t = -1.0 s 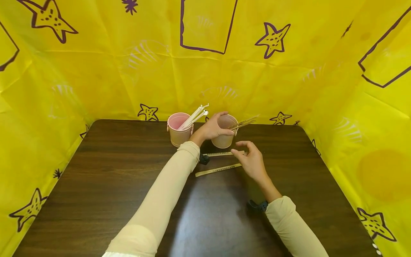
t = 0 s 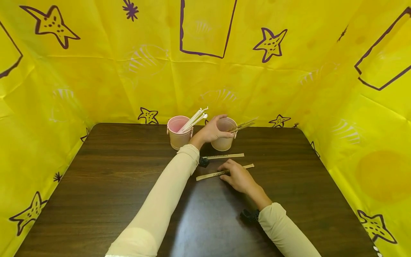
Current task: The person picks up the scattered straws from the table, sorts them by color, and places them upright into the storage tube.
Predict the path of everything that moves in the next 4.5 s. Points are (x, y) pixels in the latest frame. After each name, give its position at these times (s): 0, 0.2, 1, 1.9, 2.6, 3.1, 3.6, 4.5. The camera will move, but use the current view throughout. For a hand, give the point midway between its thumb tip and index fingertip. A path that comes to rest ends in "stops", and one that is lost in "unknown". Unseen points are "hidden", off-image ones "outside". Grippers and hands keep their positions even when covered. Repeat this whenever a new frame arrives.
brown paper-wrapped straw: (225, 172) (226, 176) (235, 168) (269, 127) (243, 121) (240, 125) hidden hidden
right hand: (217, 176) (217, 178) (230, 171) (268, 121) (240, 122) (236, 126) (232, 147) (207, 164)

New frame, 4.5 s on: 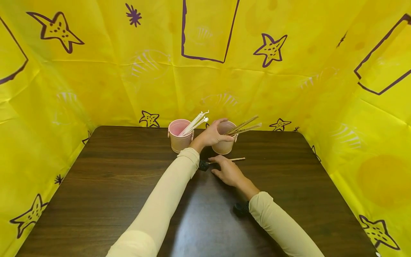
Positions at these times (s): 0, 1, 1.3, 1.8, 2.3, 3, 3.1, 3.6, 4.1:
brown paper-wrapped straw: (223, 161) (232, 176) (239, 170) (259, 149) (272, 131) (243, 125) (240, 125) (240, 127) hidden
right hand: (208, 167) (220, 179) (232, 170) (266, 143) (276, 131) (243, 125) (240, 125) (237, 129) (239, 140)

